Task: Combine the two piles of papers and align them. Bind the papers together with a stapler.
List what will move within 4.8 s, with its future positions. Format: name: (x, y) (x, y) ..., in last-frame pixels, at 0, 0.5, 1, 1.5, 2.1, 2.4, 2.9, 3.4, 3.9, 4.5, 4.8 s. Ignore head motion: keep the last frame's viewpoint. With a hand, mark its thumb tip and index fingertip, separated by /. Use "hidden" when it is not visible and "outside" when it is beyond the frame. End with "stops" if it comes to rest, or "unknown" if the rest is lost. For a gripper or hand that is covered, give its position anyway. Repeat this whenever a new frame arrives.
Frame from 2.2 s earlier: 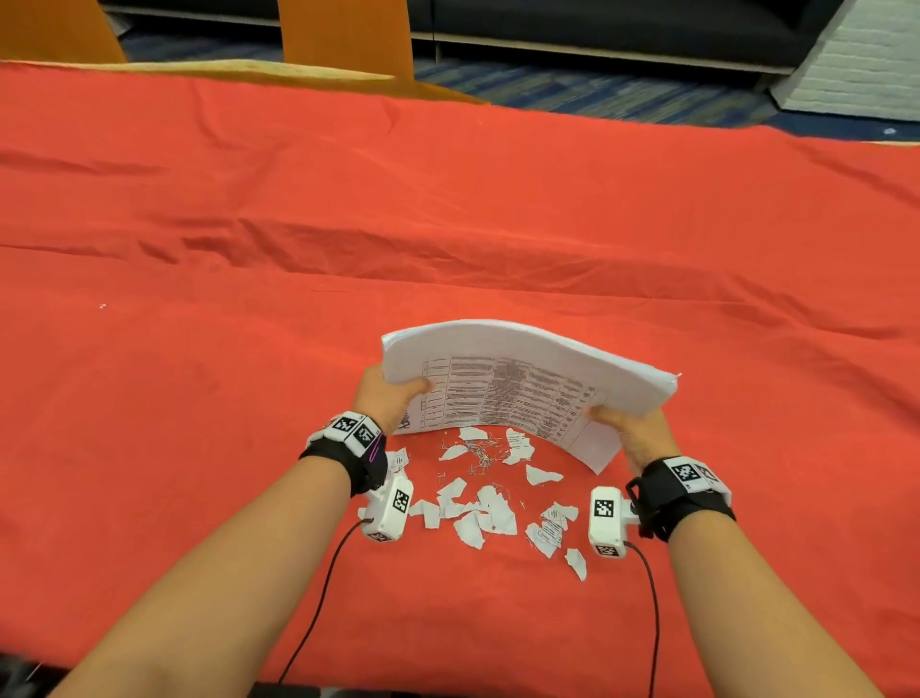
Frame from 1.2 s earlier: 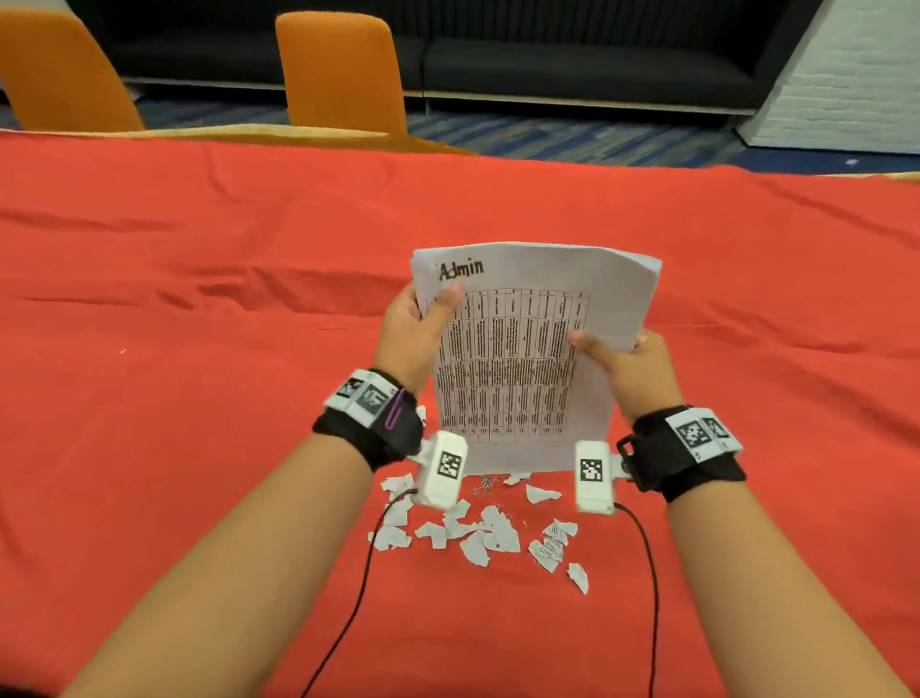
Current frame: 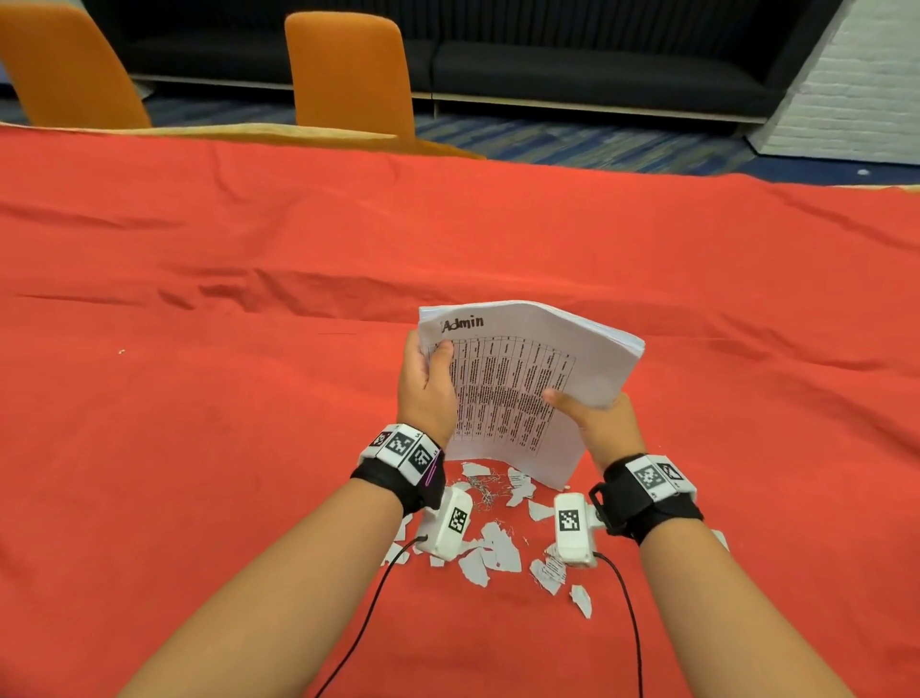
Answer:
stack of printed papers: (517, 386) (519, 386) (513, 475) (498, 563) stops
white stapler: (720, 540) (720, 540) (720, 540) (720, 540) (720, 540) (720, 540) (720, 540) (720, 540) (720, 540) (720, 540) (694, 507)
left hand: (448, 340)/(458, 324) (440, 344)/(445, 322) (430, 369)/(436, 363) (435, 471)/(432, 473) (428, 462)/(437, 477) (432, 460)/(435, 477) (431, 442)/(432, 458) (431, 443)/(431, 450) (436, 445)/(435, 455) (431, 460)/(435, 467) (431, 460)/(438, 462)
right hand: (546, 392)/(558, 369) (550, 392)/(559, 372) (545, 437)/(562, 440) (552, 475)/(547, 477) (550, 477)/(546, 476) (550, 475)/(545, 477) (551, 472)/(546, 476) (549, 472)/(544, 474) (550, 469)/(546, 475) (566, 468)/(568, 462) (696, 527)/(716, 514)

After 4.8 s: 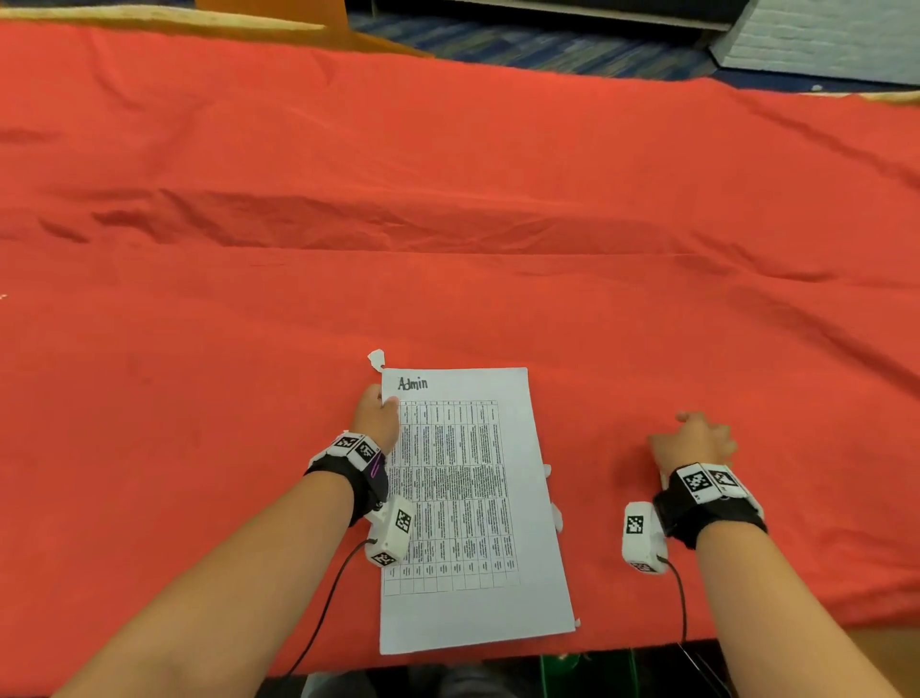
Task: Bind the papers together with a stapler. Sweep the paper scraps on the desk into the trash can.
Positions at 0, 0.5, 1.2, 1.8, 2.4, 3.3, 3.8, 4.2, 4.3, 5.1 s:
stack of printed papers: (467, 499) (467, 496) (465, 504) (467, 511) (469, 508) (209, 439) (212, 449) (206, 454) stops
white stapler: (653, 436) (622, 376) (387, 323) (389, 331) (406, 320) (613, 407) (611, 421) stops
left hand: (390, 396)/(398, 397) (392, 394)/(400, 390) (394, 394)/(397, 381) (399, 394)/(392, 395) (412, 459)/(412, 456) (127, 476)/(140, 464) (127, 474)/(129, 476) unknown
right hand: (660, 441)/(678, 427) (620, 352)/(642, 366) (387, 311)/(415, 315) (388, 313)/(413, 327) (400, 312)/(417, 321) (609, 402)/(611, 404) (593, 406)/(624, 405) unknown

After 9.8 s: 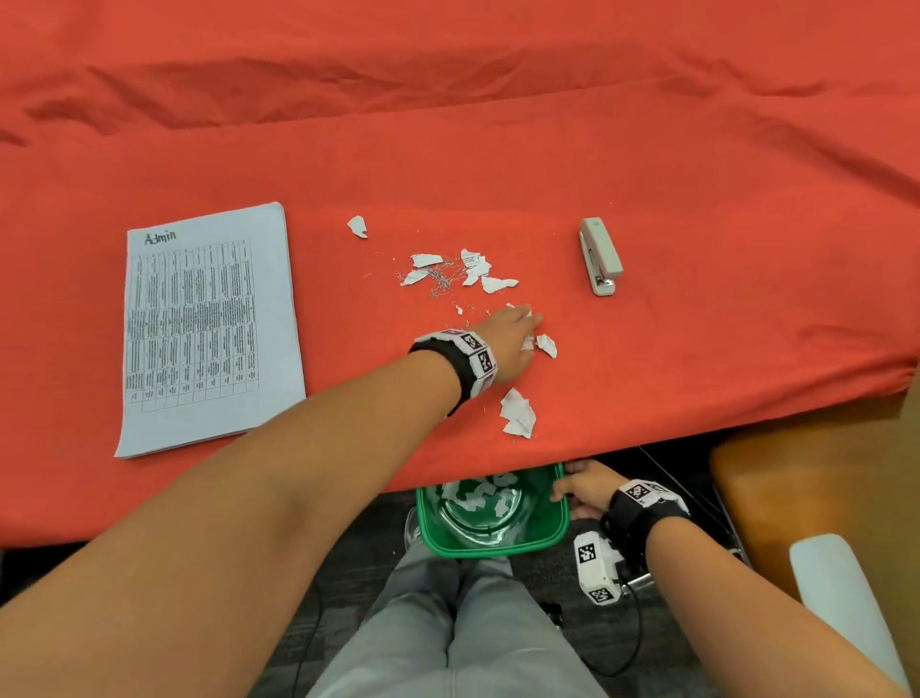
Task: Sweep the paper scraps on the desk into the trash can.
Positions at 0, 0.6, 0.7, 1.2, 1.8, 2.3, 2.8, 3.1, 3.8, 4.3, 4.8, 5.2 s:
green trash can: (492, 512) (501, 518) (494, 510) (511, 513) (520, 510) (508, 513) (496, 508) (515, 507) (498, 509) (498, 505) (501, 506) (525, 510)
white paper scraps: (503, 324) (468, 280) (459, 274) (459, 274) (459, 274) (459, 274) (459, 274) (459, 274) (459, 274) (484, 311) (485, 326) (489, 294)
left hand: (526, 351)/(535, 314) (538, 447)/(541, 446) (555, 398)/(560, 384) (496, 494)/(515, 447) (493, 512)/(508, 455) (497, 474)/(491, 413) (487, 437)/(489, 380) (476, 552)/(504, 501) (397, 257)/(369, 223) (491, 437)/(501, 382) (431, 320)/(411, 279) (521, 488)/(527, 427)
right hand: (550, 501)/(554, 475) (555, 497)/(544, 478) (555, 499)/(545, 481) (553, 499)/(546, 481) (551, 498)/(547, 481) (549, 496)/(545, 477) (552, 493)/(549, 479) (553, 495)/(549, 484) (554, 495)/(557, 486) (559, 491)/(554, 482) (560, 493)/(560, 486) (562, 485)/(560, 475)

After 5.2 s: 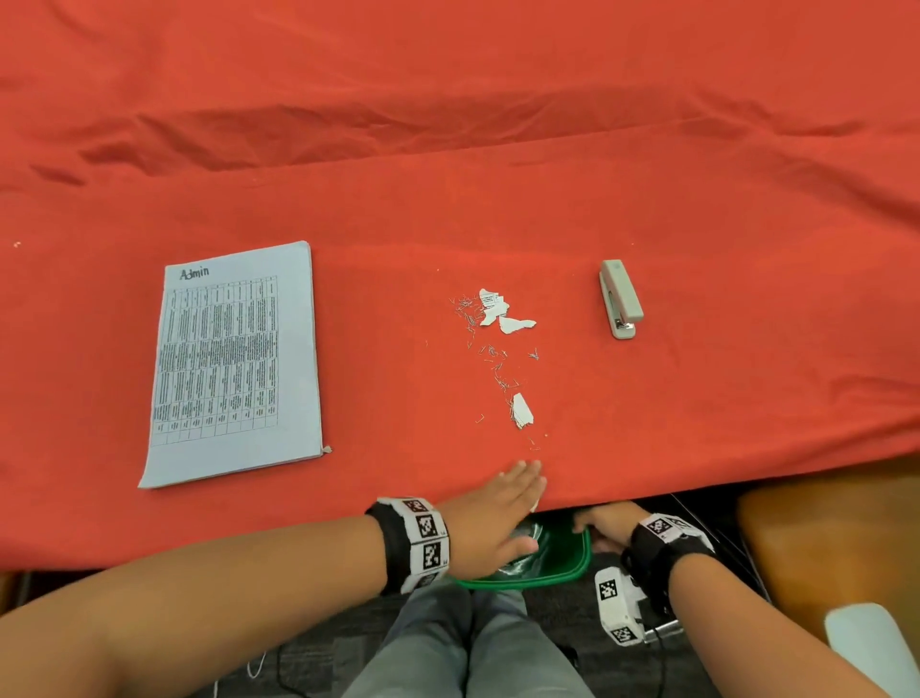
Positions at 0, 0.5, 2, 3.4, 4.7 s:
green trash can: (538, 557) (519, 552) (529, 564) (526, 553) (526, 547)
white paper scraps: (503, 345) (528, 372) (528, 372) (528, 372) (513, 313)
left hand: (532, 540)/(540, 475) (495, 436)/(475, 377) (553, 518)/(566, 497) (473, 313)/(450, 272) (518, 333)/(515, 310)
right hand: (577, 533)/(575, 522) (584, 536)/(579, 528) (584, 543)/(578, 523) (594, 542)/(583, 524) (594, 535)/(587, 523)

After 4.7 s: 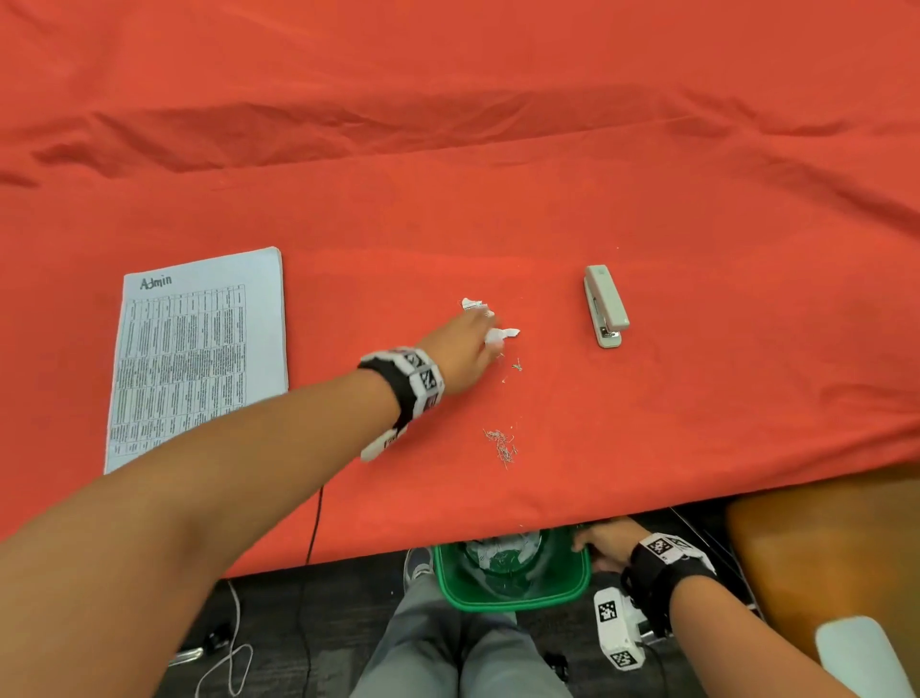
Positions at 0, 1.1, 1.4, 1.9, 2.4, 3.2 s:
green trash can: (510, 567) (514, 570) (512, 570) (524, 576) (522, 573) (539, 575)
white paper scraps: (492, 325) (522, 499) (524, 502) (531, 508) (523, 526) (529, 579)
left hand: (499, 345)/(496, 320) (531, 420)/(531, 375) (519, 512)/(528, 460) (531, 539)/(531, 473) (514, 522)/(502, 457) (512, 576)/(529, 520)

